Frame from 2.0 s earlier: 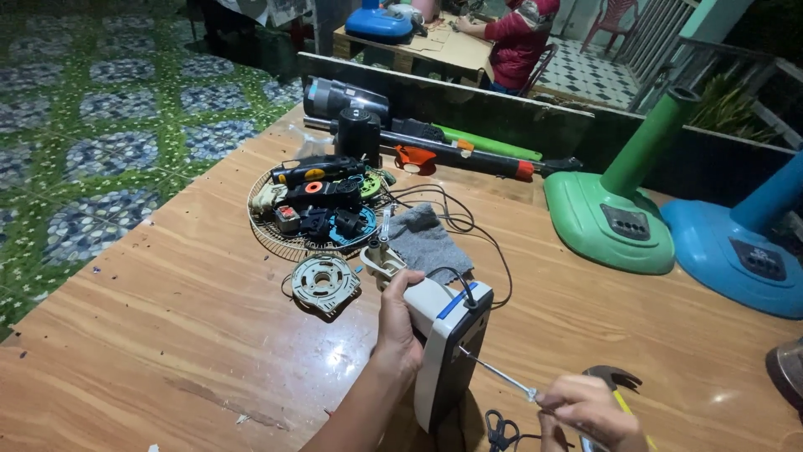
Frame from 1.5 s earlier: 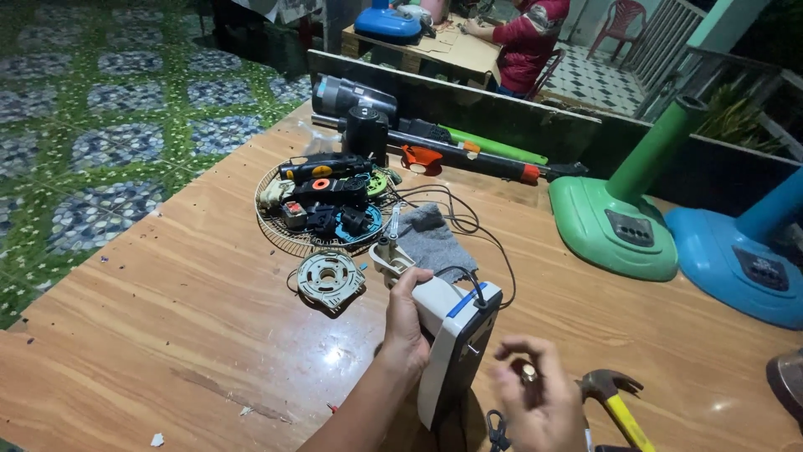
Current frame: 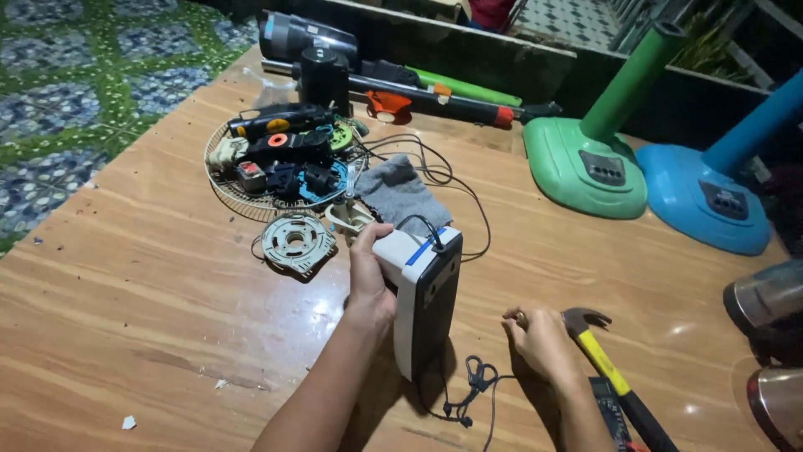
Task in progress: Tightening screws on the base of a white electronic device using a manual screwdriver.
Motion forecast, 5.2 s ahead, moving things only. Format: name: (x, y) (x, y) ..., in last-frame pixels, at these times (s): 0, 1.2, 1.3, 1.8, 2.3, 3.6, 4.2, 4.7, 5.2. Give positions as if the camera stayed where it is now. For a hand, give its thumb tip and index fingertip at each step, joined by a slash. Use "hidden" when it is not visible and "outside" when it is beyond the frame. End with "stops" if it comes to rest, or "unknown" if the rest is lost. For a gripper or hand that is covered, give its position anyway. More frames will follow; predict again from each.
clear-handled screwdriver: (519, 318) (581, 353) (602, 338) (574, 330) (532, 307) (518, 286) stops
right hand: (510, 322)/(505, 322) (595, 328)/(571, 348) (590, 331)/(571, 345) (600, 325)/(594, 322) (557, 316)/(556, 308) (538, 294)/(536, 285) (520, 297)/(525, 281) (527, 298)/(531, 285) (528, 295)/(531, 283)

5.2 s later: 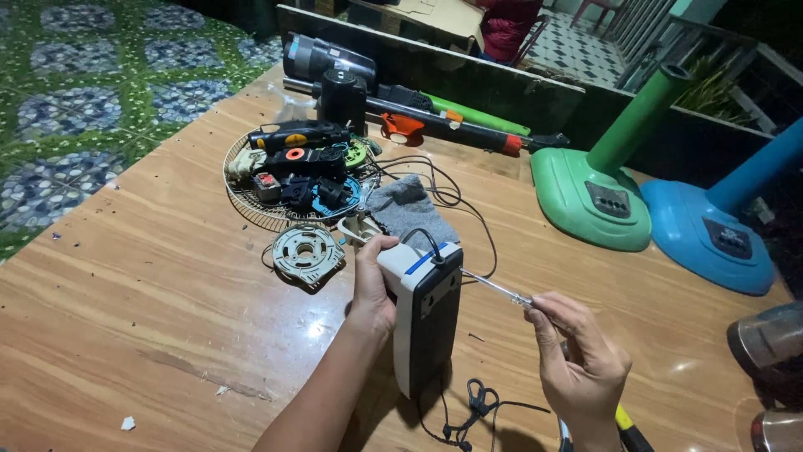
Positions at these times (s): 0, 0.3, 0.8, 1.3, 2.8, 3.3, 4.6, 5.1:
clear-handled screwdriver: (522, 301) (520, 298) (519, 297) (519, 297) (544, 312) (536, 316) (533, 322) (534, 323)
right hand: (533, 315)/(535, 304) (530, 314)/(534, 305) (532, 313)/(535, 301) (520, 313)/(524, 295) (547, 314)/(554, 315) (553, 326)/(548, 319) (536, 338)/(549, 335) (536, 340)/(553, 327)

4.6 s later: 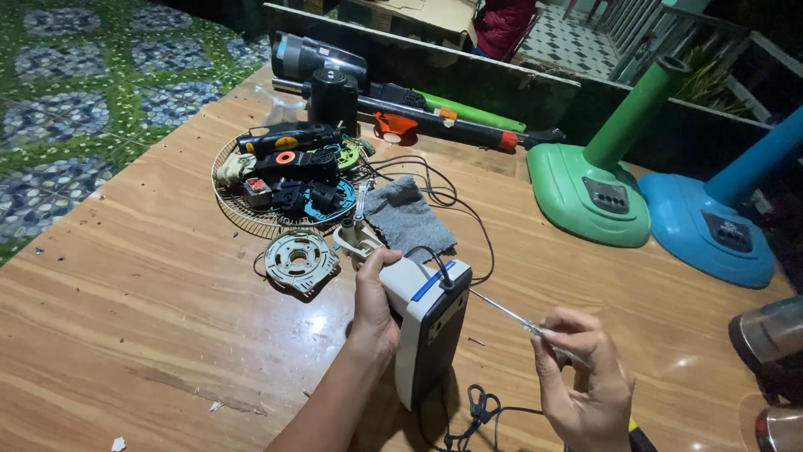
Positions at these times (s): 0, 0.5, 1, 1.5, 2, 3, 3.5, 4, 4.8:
right hand: (536, 344)/(549, 341) (536, 345)/(553, 332) (539, 343)/(559, 325) (546, 340)/(562, 326) (549, 344)/(558, 340) (539, 347)/(555, 336) (543, 337)/(562, 323) (541, 332)/(555, 322) (542, 334)/(556, 332)

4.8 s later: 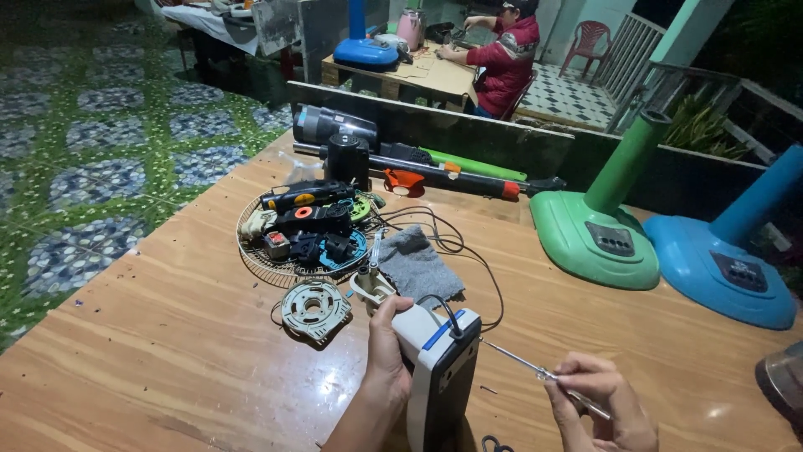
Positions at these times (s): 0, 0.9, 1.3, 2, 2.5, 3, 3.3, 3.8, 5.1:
right hand: (546, 379)/(560, 376) (548, 383)/(560, 391) (548, 376)/(562, 379) (549, 382)/(557, 388) (539, 383)/(565, 371) (545, 379)/(568, 370) (554, 386)/(565, 391) stops

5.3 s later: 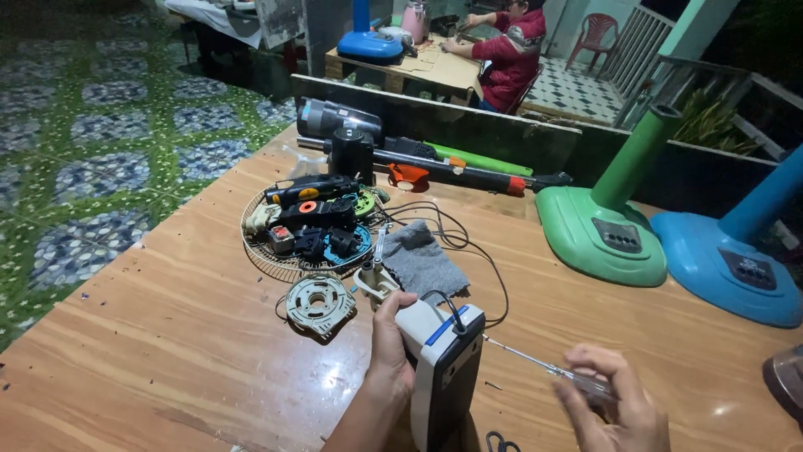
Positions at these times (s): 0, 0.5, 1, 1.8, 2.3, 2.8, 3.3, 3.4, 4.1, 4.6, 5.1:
right hand: (554, 376)/(568, 364) (556, 380)/(566, 380) (556, 377)/(562, 381) (550, 385)/(561, 388) (553, 382)/(568, 384) (549, 378)/(560, 377) (567, 377)/(576, 386) (564, 381)/(577, 379) (553, 374)/(575, 378) (554, 384)/(572, 395) (560, 384)/(571, 384)

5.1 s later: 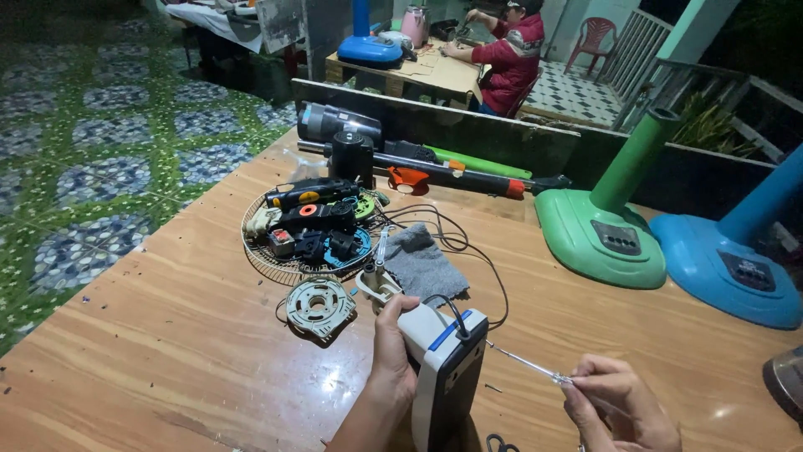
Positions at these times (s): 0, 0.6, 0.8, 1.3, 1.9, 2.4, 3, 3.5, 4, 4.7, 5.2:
clear-handled screwdriver: (560, 379) (556, 378) (556, 374) (561, 373) (556, 377) (568, 378) (572, 378) (567, 384) (576, 386) (574, 381) (558, 395)
long metal screw: (491, 345) (487, 339) (485, 337) (490, 342) (490, 342) (495, 347) (496, 347) (493, 348) (498, 349) (496, 344) (510, 354)
right hand: (559, 385)/(571, 385) (554, 387)/(582, 376) (575, 380)/(584, 380) (571, 386)/(576, 381) (562, 400)/(565, 395) (564, 398)/(583, 379) (583, 397)/(589, 376) (570, 407)/(590, 381) (584, 392)/(613, 383) (580, 392)/(609, 386) (569, 356)/(556, 354)

